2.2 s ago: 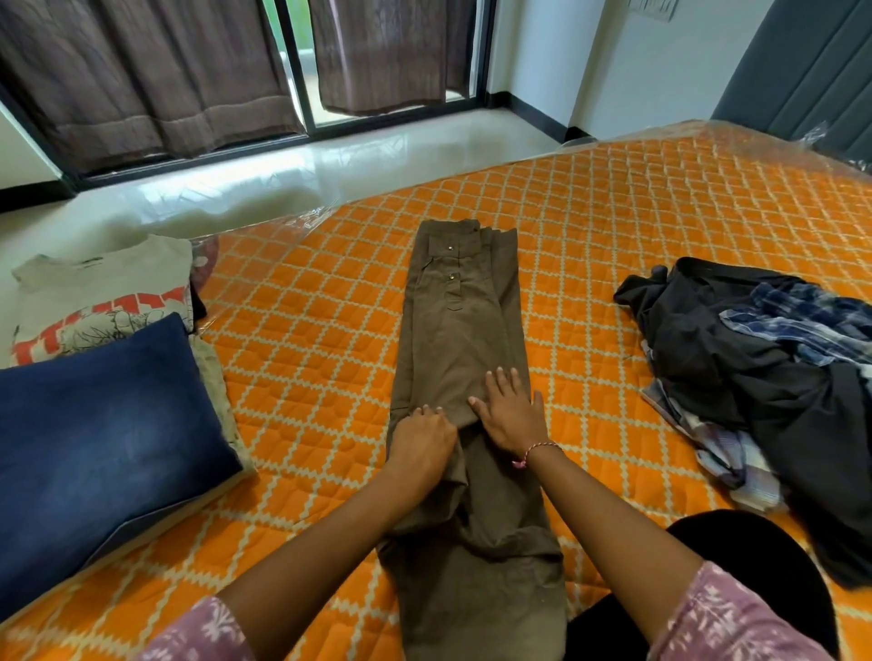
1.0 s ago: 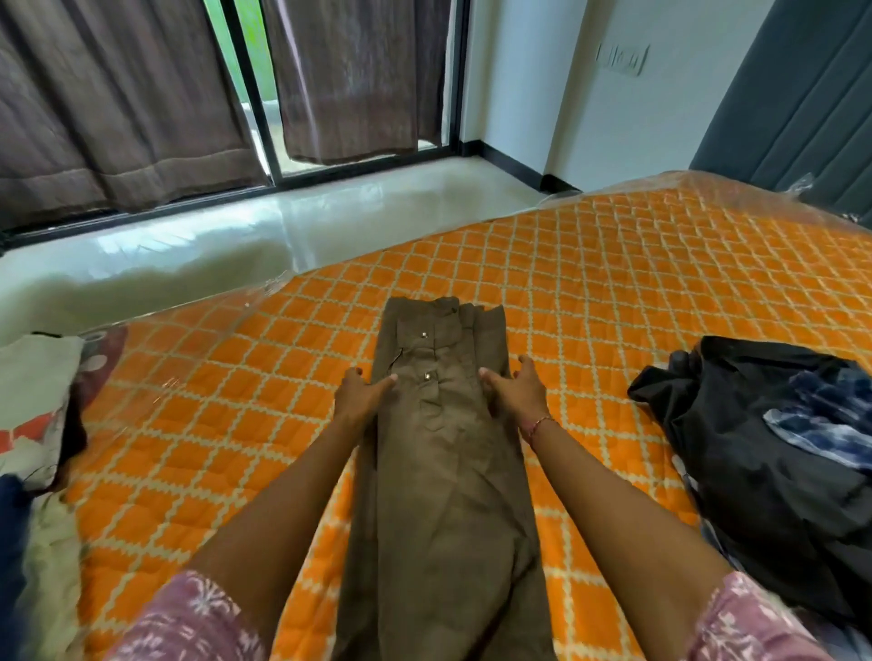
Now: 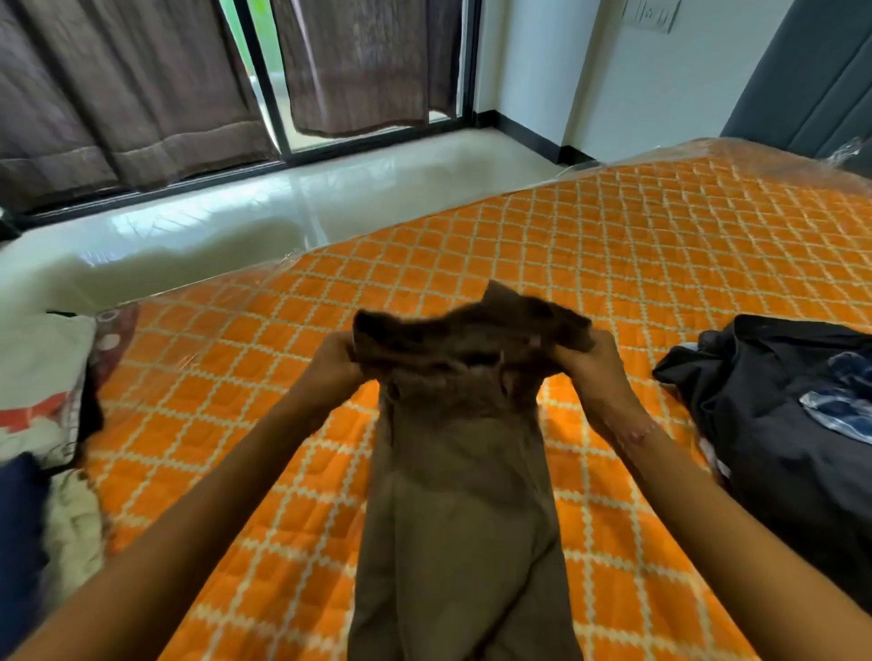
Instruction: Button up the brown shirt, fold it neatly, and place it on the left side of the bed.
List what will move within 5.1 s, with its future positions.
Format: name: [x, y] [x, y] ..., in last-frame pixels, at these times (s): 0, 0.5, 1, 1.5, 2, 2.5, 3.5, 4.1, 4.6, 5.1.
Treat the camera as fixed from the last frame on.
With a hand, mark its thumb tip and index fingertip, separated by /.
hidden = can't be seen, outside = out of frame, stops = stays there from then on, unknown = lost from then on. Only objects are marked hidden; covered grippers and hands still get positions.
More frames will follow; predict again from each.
brown shirt: [466, 491] outside outside outside outside outside [480, 607] [494, 620] [492, 615] [499, 604]
left hand: [401, 372]/[405, 355] [389, 573]/[413, 553] [371, 628]/[393, 609] [455, 563]/[451, 508] outside outside [370, 509]/[376, 505] [478, 531]/[487, 493] [506, 442]/[453, 425] [547, 440]/[526, 422]
right hand: [526, 346]/[531, 310] [545, 564]/[521, 511] [556, 596]/[527, 554] [454, 559]/[458, 494] outside/[528, 603] outside [581, 529]/[574, 527] [513, 456]/[505, 443] [514, 495]/[592, 442] [576, 535]/[559, 575]

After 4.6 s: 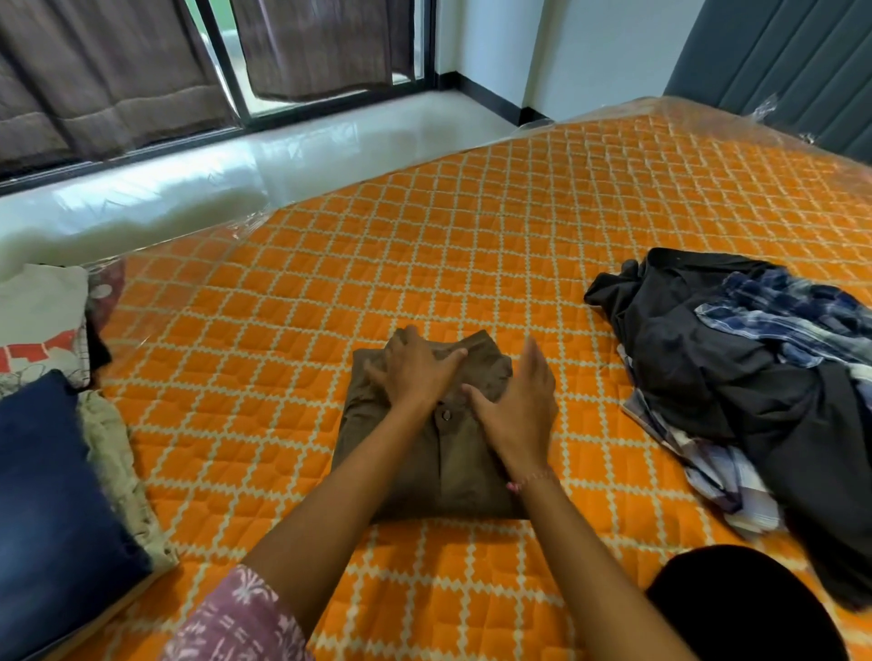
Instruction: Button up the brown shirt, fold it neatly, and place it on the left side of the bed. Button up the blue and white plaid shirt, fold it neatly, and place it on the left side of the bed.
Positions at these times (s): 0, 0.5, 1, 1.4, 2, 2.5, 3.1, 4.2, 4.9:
brown shirt: [443, 433] [444, 434] [447, 439] [449, 446] [439, 437] [340, 392] [201, 296] [196, 287] [196, 287]
blue and white plaid shirt: [793, 316] [793, 316] [793, 316] [793, 316] [793, 316] [793, 316] [793, 316] [793, 316] outside
left hand: [460, 343]/[418, 338] [494, 345]/[479, 335] [534, 399]/[517, 395] [537, 390]/[523, 370] [392, 412]/[375, 420] [258, 406]/[255, 399] [142, 311]/[94, 297] [634, 363]/[620, 318] [814, 337]/[747, 281]
right hand: [466, 380]/[526, 338] [513, 405]/[501, 435] [517, 409]/[510, 431] [519, 413]/[521, 422] [480, 432]/[480, 429] [369, 378]/[365, 353] [235, 294]/[257, 266] [714, 362]/[727, 333] outside/[859, 269]

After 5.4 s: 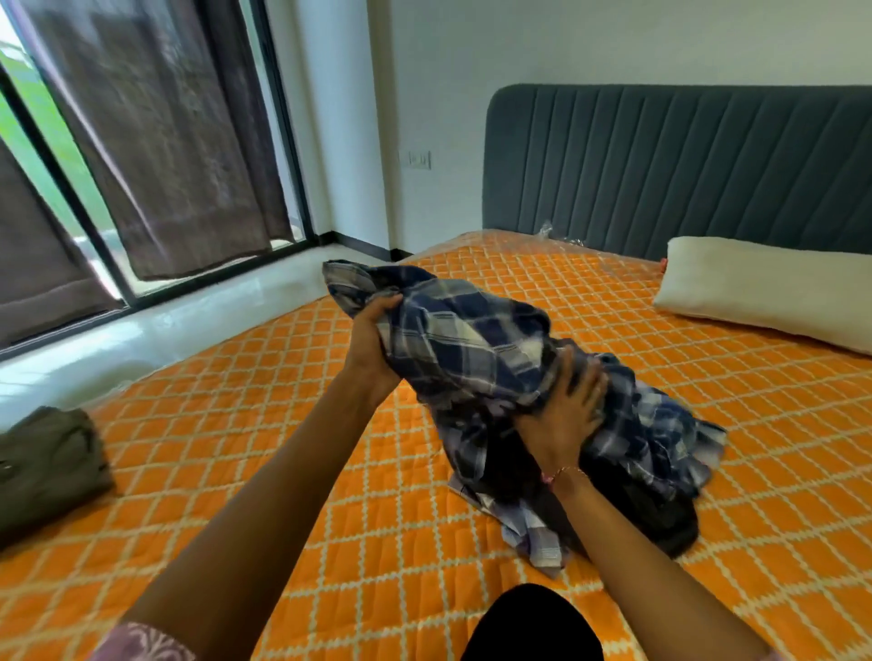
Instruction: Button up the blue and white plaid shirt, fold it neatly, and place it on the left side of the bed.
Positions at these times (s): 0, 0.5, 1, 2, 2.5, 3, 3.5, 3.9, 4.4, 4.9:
blue and white plaid shirt: [497, 361] [296, 407] [129, 478] [97, 578] [145, 601] [73, 555] [53, 519] [19, 493] [58, 463] outside
left hand: [402, 298]/[419, 292] [276, 340]/[292, 338] outside/[23, 292] [11, 335]/[54, 368] [165, 379]/[152, 381] outside/[27, 193] outside outside outside outside
right hand: [505, 399]/[564, 351] [370, 289]/[354, 306] [246, 452]/[250, 424] [177, 413]/[148, 392] [199, 311]/[169, 301] outside [157, 255]/[177, 270] [65, 168]/[94, 173] [27, 123]/outside outside

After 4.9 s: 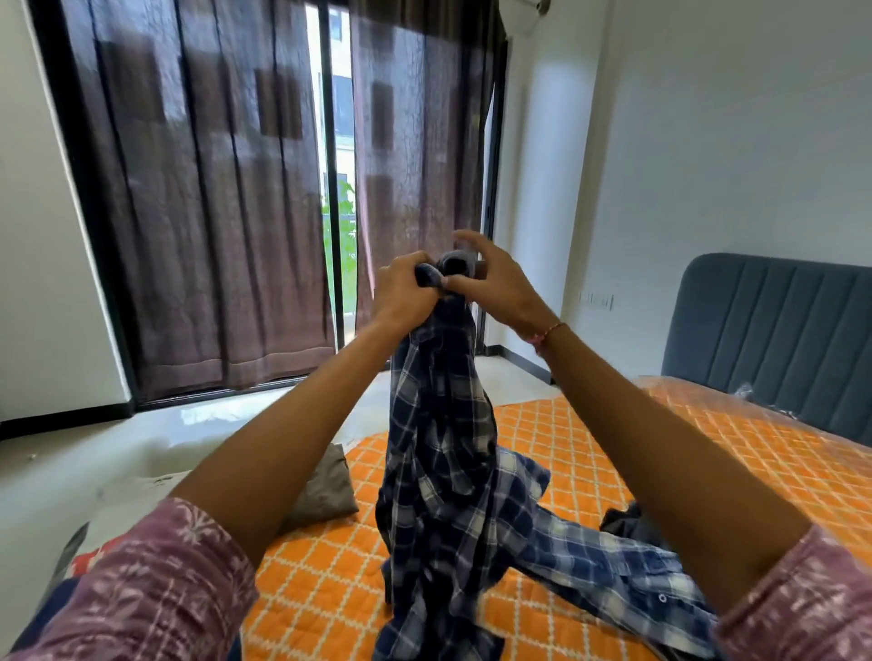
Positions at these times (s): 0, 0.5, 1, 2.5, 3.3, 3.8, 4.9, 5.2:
blue and white plaid shirt: [447, 491] [436, 497] [435, 483] [438, 556] outside outside outside outside
left hand: [437, 283]/[437, 270] [365, 298]/[370, 294] [384, 292]/[386, 287] [434, 399]/[428, 389] outside/[418, 624] [406, 631]/[407, 646] [392, 591]/[390, 582] [417, 642]/[405, 645]
right hand: [447, 285]/[457, 249] [496, 400]/[498, 402] [451, 333]/[473, 319] [467, 401]/[466, 401] [454, 657]/[461, 620] [518, 609]/[523, 610] [445, 627]/[440, 633] [448, 654]/[445, 649]

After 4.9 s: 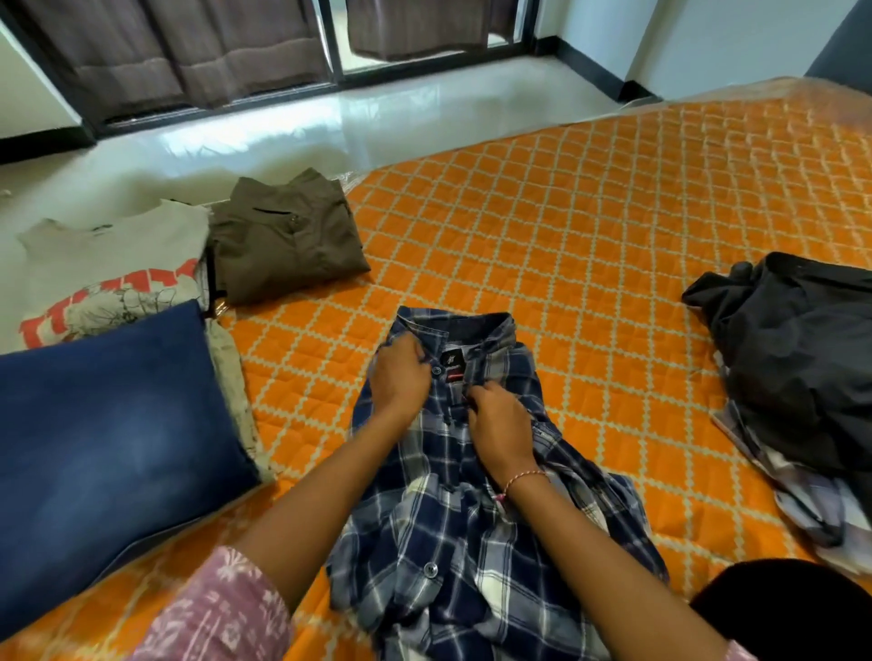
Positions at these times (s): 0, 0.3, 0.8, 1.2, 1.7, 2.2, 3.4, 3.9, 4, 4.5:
blue and white plaid shirt: [470, 504] [474, 516] [480, 516] [490, 532] [495, 539] [491, 551] [504, 554] [506, 559] [503, 552] [488, 529]
left hand: [417, 367]/[415, 358] [448, 417]/[435, 419] [435, 424]/[442, 428] [448, 412]/[464, 398] [478, 408]/[486, 404] [478, 409]/[485, 407] [488, 398]/[493, 395] [473, 402]/[474, 398] [479, 442]/[484, 445] [445, 475]/[446, 478]
right hand: [481, 404]/[475, 408] [484, 428]/[481, 424] [518, 412]/[511, 418] [514, 417]/[511, 401] [508, 406]/[511, 410] [496, 411]/[493, 413] [512, 402]/[507, 420] [503, 387]/[505, 397] [509, 391]/[511, 402] [528, 465]/[535, 465]

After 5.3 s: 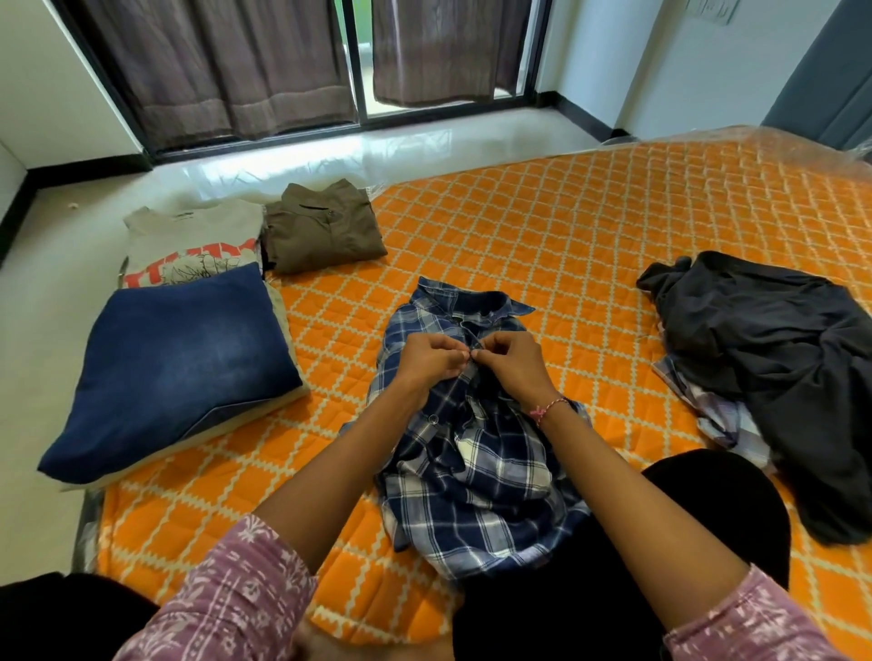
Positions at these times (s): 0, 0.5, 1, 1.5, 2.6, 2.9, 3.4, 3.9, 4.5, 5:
left hand: [463, 358]/[465, 356] [463, 352]/[466, 352] [462, 356]/[467, 354] [465, 360]/[462, 353] [472, 305]/[476, 307] [472, 304]/[475, 301] [472, 369]/[462, 366] [458, 396]/[464, 399] [467, 433]/[466, 435] [440, 364]/[448, 376]
right hand: [472, 352]/[485, 366] [479, 355]/[471, 361] [470, 365]/[476, 368] [470, 363]/[473, 367] [484, 304]/[488, 315] [481, 301]/[487, 307] [493, 306]/[493, 311] [485, 397]/[490, 393] [507, 392]/[512, 397] [490, 391]/[503, 393]

